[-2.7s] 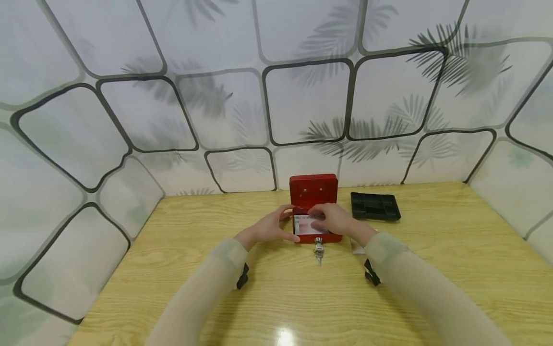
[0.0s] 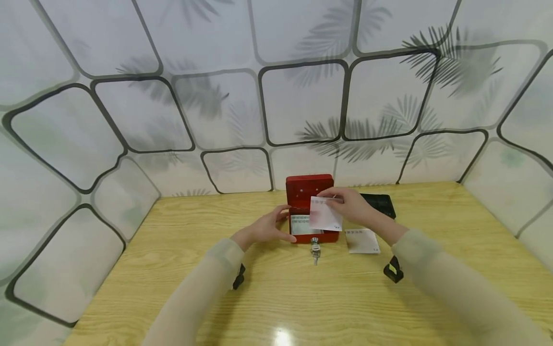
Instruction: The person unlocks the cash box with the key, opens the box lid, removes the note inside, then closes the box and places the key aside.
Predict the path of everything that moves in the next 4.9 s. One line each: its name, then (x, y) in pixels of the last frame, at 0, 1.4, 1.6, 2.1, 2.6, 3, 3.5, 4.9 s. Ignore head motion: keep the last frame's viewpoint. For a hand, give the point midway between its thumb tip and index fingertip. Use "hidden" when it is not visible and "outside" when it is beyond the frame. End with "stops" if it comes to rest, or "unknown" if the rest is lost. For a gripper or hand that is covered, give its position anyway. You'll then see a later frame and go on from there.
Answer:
pink paper note: (326, 214) (398, 234) (400, 235) (398, 239) stops
right hand: (322, 199) (389, 218) (391, 220) (388, 229) (390, 230) (375, 219) (328, 213) (305, 221)

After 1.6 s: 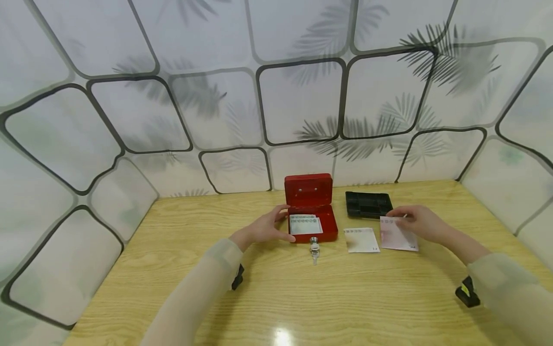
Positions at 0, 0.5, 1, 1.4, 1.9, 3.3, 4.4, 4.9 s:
right hand: (390, 218) (387, 228) (389, 229) (374, 218) (327, 212) (304, 221) (305, 216) (307, 208)

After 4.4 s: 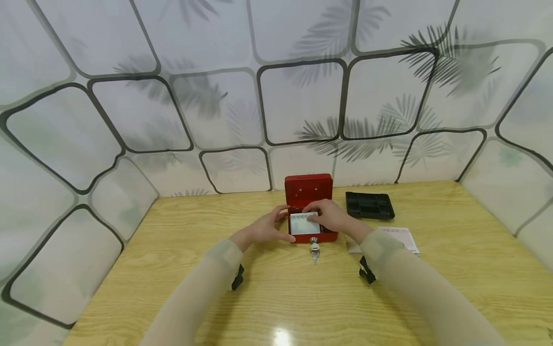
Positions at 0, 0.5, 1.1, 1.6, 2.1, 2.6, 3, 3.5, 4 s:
light green paper note: (305, 223) (307, 219) (321, 209) (358, 217) (396, 224) (428, 226) (437, 230) (437, 238) (434, 240)
right hand: (305, 216) (307, 208) (323, 198) (358, 205) (395, 211) (427, 211) (434, 216) (433, 226) (430, 229)

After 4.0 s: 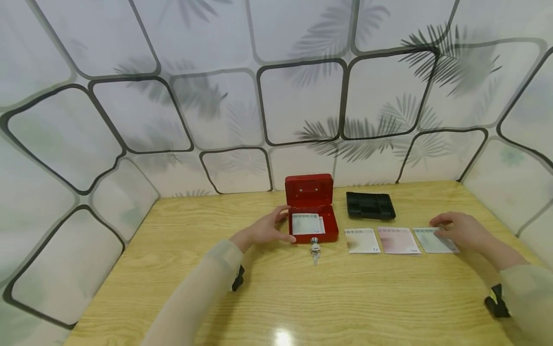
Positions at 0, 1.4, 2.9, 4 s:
right hand: (431, 229) (325, 212) (306, 217) (305, 218)

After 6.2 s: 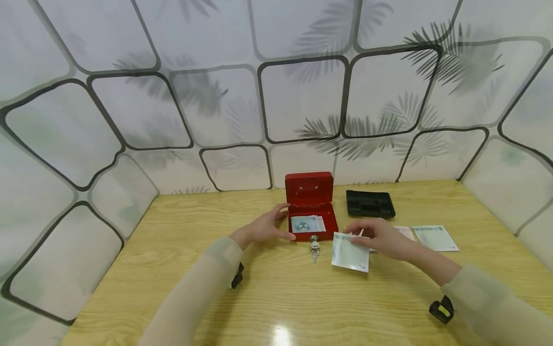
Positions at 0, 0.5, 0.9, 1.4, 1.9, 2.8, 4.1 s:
pale whitish-green paper note: (351, 252) (346, 261) (345, 264) (346, 271) stops
right hand: (347, 237) (340, 247) (338, 253) (340, 260) (336, 240) (306, 217) (306, 218)

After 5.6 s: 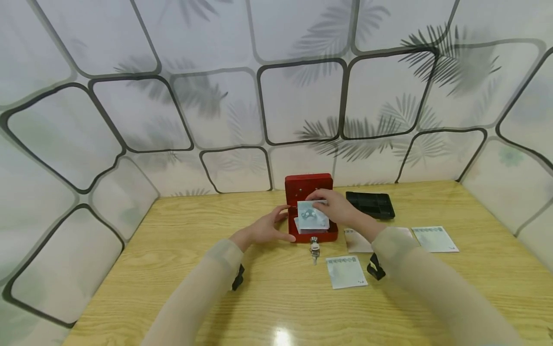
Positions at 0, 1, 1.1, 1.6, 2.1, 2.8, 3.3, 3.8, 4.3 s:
teal note with a picture: (313, 215) (366, 228) (371, 233) (395, 253) (391, 269) (389, 272) stops
right hand: (309, 203) (360, 214) (366, 218) (388, 235) (381, 253) (380, 260) (378, 253) (352, 226) (316, 217)

